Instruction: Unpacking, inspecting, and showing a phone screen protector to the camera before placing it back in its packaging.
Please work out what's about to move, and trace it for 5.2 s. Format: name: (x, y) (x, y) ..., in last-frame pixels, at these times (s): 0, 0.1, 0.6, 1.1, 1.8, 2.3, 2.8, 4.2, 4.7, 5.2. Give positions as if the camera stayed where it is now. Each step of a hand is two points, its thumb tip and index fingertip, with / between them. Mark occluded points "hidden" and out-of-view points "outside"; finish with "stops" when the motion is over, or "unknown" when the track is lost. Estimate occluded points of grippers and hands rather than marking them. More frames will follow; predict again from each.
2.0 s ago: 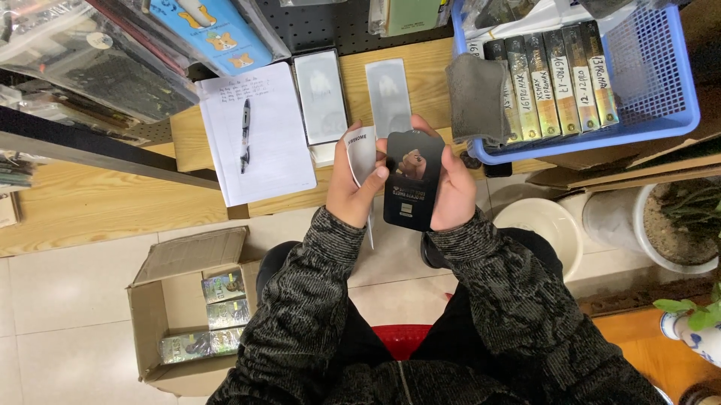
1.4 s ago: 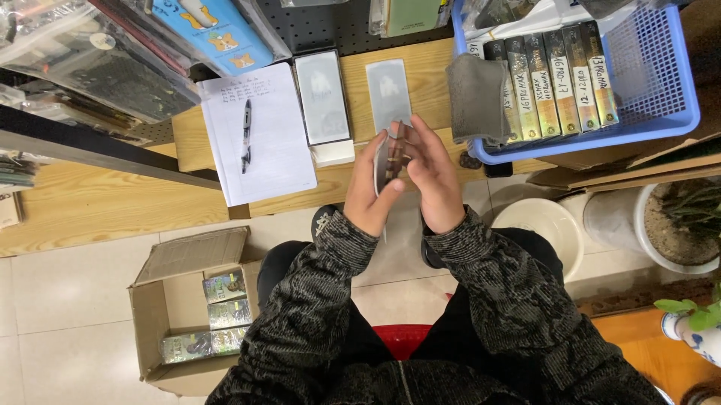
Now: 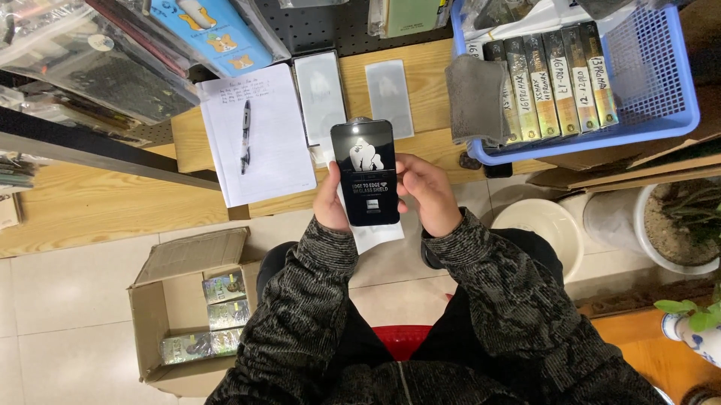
black glass screen protector: (366, 172) (366, 172) (365, 169) (364, 168) (365, 166) (370, 171) (370, 170) (374, 173) (396, 165) (433, 179)
white translucent protector sleeve: (377, 233) (377, 233) (376, 233) (376, 233) (378, 231) (379, 234) (379, 233) (380, 234) (389, 174) (393, 168)
left hand: (333, 161)/(383, 153) (330, 155)/(387, 149) (331, 157)/(389, 151) (331, 152)/(391, 150) (330, 152)/(396, 154) (337, 154)/(395, 153) (331, 155)/(399, 159) (347, 161)/(389, 150) (398, 181)/(402, 141) (385, 167)/(392, 170)
right hand: (405, 174)/(387, 168) (404, 174)/(387, 168) (401, 169)/(387, 164) (403, 167)/(384, 163) (404, 158)/(388, 163) (409, 159)/(389, 154) (410, 156)/(389, 155) (415, 157)/(397, 165) (394, 177)/(426, 118) (456, 162)/(462, 96)

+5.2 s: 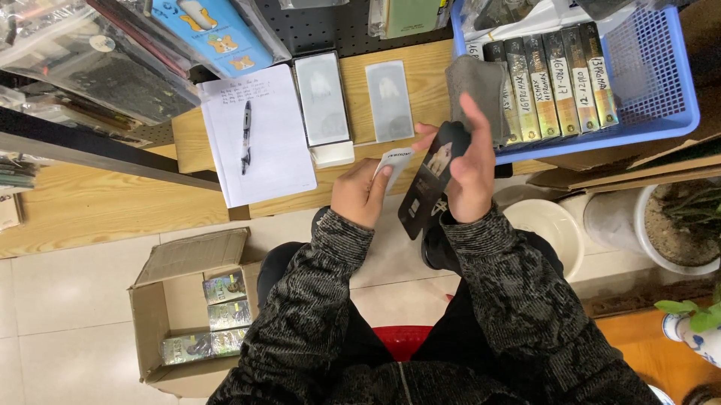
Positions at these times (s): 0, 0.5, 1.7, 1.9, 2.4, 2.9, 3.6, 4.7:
black glass screen protector: (434, 180) (423, 189) (462, 139) (456, 141) (447, 144) (447, 145) (440, 150) (396, 155)
white translucent protector sleeve: (393, 169) (393, 187) (385, 193) (381, 175) (376, 177) (378, 177) (383, 180) (383, 205)
right hand: (456, 163)/(463, 97) (442, 175)/(449, 108) (513, 128)/(506, 95) (507, 127)/(497, 101) (494, 127)/(488, 110) (495, 127)/(490, 110) (479, 127)/(498, 108) (411, 170)/(407, 127)

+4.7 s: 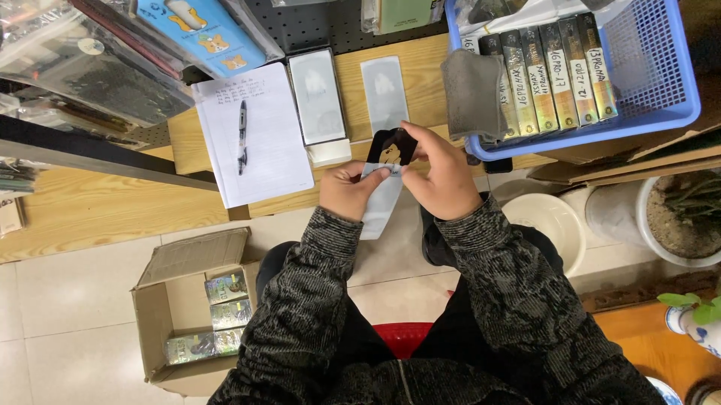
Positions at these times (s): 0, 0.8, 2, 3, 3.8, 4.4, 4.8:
white translucent protector sleeve: (380, 202) (383, 206) (387, 193) (343, 185) (406, 191) (373, 167) (327, 149)
left hand: (395, 168)/(386, 170) (381, 163)/(377, 166) (399, 191)/(391, 179) (301, 133)/(314, 141) (399, 169)/(386, 185) (350, 150)/(360, 169) (293, 137)/(310, 148)
right hand: (407, 167)/(402, 124) (395, 182)/(389, 140) (397, 169)/(399, 143) (354, 232)/(355, 244) (425, 138)/(416, 165) (378, 153)/(374, 182) (358, 192)/(358, 215)

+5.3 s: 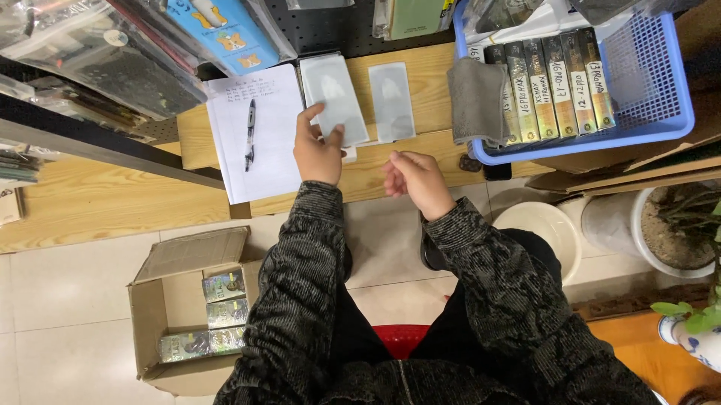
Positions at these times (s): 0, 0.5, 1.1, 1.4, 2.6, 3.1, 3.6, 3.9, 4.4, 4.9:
white translucent protector sleeve: (392, 101) (392, 101) (388, 108) (365, 141) (355, 170) (417, 227) (423, 237) (411, 236) (401, 254) (385, 243)
black glass screen protector: hidden hidden hidden hidden (346, 114) (430, 165) (485, 134) (439, 166) (403, 202) (383, 189)
left hand: (334, 129)/(318, 109) (341, 131)/(325, 112) (361, 130)/(348, 112) (322, 139)/(348, 118) (308, 151)/(394, 159) (378, 177)/(452, 199) (409, 202)/(470, 220) (388, 177)/(459, 206) (370, 164)/(433, 181) (342, 153)/(408, 158)
right hand: (392, 153)/(383, 170) (401, 128)/(401, 141) (409, 126)/(408, 138) (401, 172)/(405, 183) (378, 204)/(373, 197) (469, 156)/(408, 137) (547, 101)/(509, 75) (496, 118)/(453, 94) (444, 143)/(414, 119) (406, 176)/(403, 128)

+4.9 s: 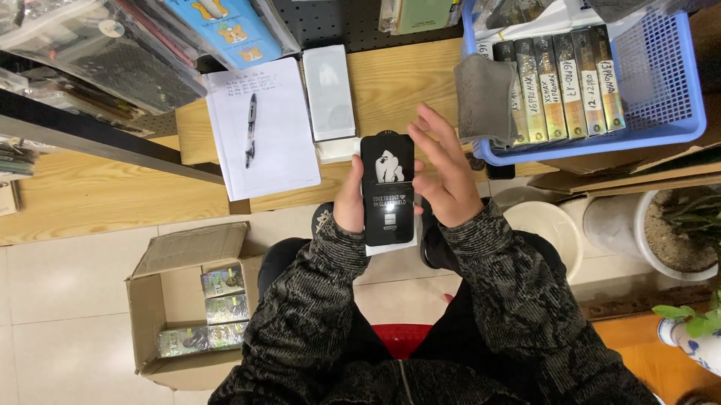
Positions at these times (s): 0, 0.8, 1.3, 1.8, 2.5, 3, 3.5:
white translucent protector sleeve: (391, 246) (357, 236) (339, 230) (366, 249) (353, 234) (353, 241) (368, 254)
black glass screen protector: (388, 188) (357, 174) (340, 167) (387, 193) (353, 173) (364, 178) (392, 199)
left hand: (346, 150)/(414, 157) (322, 143)/(364, 131) (293, 132)/(363, 126) (363, 155)/(396, 150) (310, 138)/(371, 139) (324, 132)/(379, 135) (375, 164)/(411, 170)
right hand: (413, 176)/(409, 126) (370, 241)/(348, 193) (360, 264)/(333, 223) (406, 197)/(386, 156) (366, 263)/(339, 220) (367, 245)/(340, 210) (411, 190)/(390, 148)

